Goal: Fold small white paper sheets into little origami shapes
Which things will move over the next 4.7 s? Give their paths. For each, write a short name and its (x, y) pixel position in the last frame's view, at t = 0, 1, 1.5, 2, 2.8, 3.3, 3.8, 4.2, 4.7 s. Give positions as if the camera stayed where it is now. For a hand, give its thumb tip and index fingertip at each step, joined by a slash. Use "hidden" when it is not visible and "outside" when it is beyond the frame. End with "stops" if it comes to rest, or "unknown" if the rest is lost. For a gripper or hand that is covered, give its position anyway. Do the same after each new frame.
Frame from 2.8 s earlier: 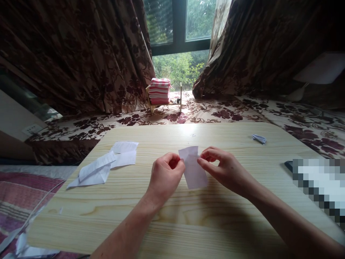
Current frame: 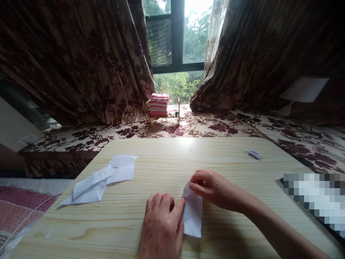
small creased white paper sheet: (192, 209) (189, 235) (185, 242) (184, 242) (184, 237) (182, 238) (184, 241) stops
left hand: (178, 214)/(186, 201) (178, 249)/(183, 236) (174, 256)/(179, 244) outside/(179, 245) (171, 214)/(172, 221) (168, 217)/(174, 222) (172, 215)/(175, 226) (178, 215)/(177, 227) (176, 218)/(180, 228)
right hand: (191, 185)/(194, 193) (194, 195)/(190, 201) (202, 215)/(195, 214) (200, 220)/(194, 216) (192, 242)/(185, 238) (191, 254)/(179, 237) (193, 257)/(179, 235) (194, 258)/(181, 234) (196, 258)/(181, 234)

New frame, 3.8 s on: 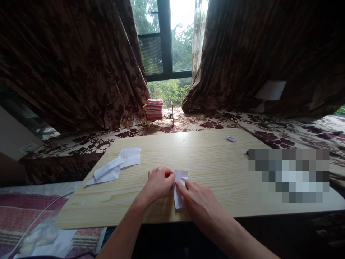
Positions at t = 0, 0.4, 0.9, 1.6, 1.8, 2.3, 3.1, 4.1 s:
small creased white paper sheet: (181, 189) (180, 188) (181, 188) (181, 188) (181, 188) (181, 188) (181, 180) (176, 186)
left hand: (172, 175)/(175, 182) (176, 175)/(176, 182) (175, 176)/(178, 183) (175, 177)/(178, 182) (176, 177)/(179, 183) (176, 178)/(177, 183) (170, 174)/(171, 178) (170, 177)/(169, 187)
right hand: (186, 194)/(178, 188) (188, 194)/(179, 187) (188, 193)/(179, 187) (189, 196)/(179, 187) (189, 195)/(179, 186) (190, 195)/(179, 187) (185, 170)/(183, 169) (177, 177)/(177, 179)

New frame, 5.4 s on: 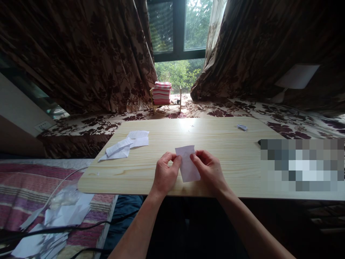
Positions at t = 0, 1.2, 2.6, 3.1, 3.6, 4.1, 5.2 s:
left hand: (180, 156)/(182, 161) (181, 157)/(181, 161) (180, 162)/(181, 169) (177, 160)/(177, 170) (177, 161)/(178, 171) (176, 161)/(176, 172) (176, 156)/(177, 154)
right hand: (191, 154)/(191, 158) (183, 150)/(179, 153) (185, 148)/(181, 153) (192, 154)/(188, 157) (190, 158)/(189, 162) (189, 157)/(189, 163) (190, 160)/(188, 163)

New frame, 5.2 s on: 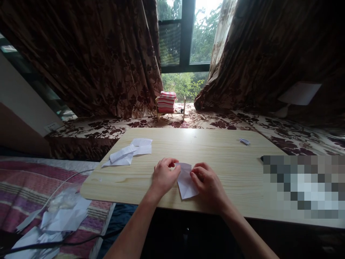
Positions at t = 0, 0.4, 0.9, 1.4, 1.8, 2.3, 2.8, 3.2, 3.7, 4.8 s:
left hand: (178, 168)/(180, 165) (177, 168)/(179, 162) (185, 183)/(187, 179) (185, 184)/(186, 177) (185, 185)/(187, 173) (185, 185)/(188, 176) stops
right hand: (192, 173)/(190, 175) (192, 175)/(190, 176) (197, 174)/(190, 174) (200, 178)/(188, 176) (199, 177)/(188, 176) (196, 173)/(190, 175) (191, 171)/(190, 172) (190, 171)/(188, 175) (189, 169)/(187, 174) (192, 172)/(193, 175)

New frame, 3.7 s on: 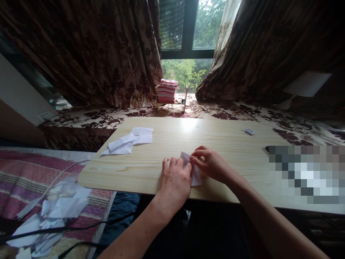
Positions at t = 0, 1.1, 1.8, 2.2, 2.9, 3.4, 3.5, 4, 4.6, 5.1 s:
left hand: (189, 172)/(191, 165) (189, 174)/(191, 164) (189, 173)/(191, 166) (189, 151)/(189, 146) (190, 156)/(191, 159) (184, 157)/(184, 162) (183, 156)/(184, 161) (182, 155)/(183, 160) (186, 152)/(185, 157) (185, 150)/(186, 154)
right hand: (192, 157)/(190, 162) (196, 161)/(196, 164) (202, 158)/(199, 157) (202, 176)/(197, 178) (205, 179)/(194, 172) (204, 177)/(194, 170) (206, 172)/(197, 161) (267, 160)/(258, 148) (260, 166)/(250, 160) (197, 155)/(198, 144)

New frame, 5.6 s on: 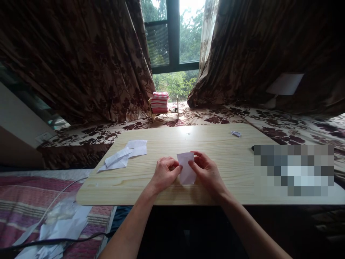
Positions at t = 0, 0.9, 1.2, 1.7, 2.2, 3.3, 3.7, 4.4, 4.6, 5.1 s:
small creased white paper sheet: (187, 168) (183, 171) (183, 172) (182, 173) (182, 173) (177, 175) (184, 178) stops
left hand: (181, 167)/(179, 172) (179, 165)/(177, 170) (178, 165)/(178, 170) (176, 164)/(179, 165) (177, 165)/(180, 165) (175, 173)/(180, 170) (180, 185)/(186, 182) (185, 190)/(189, 176) stops
right hand: (189, 161)/(190, 154) (187, 164)/(187, 155) (188, 163)/(188, 155) (188, 166)/(186, 157) (187, 167)/(186, 157) (189, 184)/(185, 181) (192, 162)/(192, 167) (189, 166)/(190, 172) stops

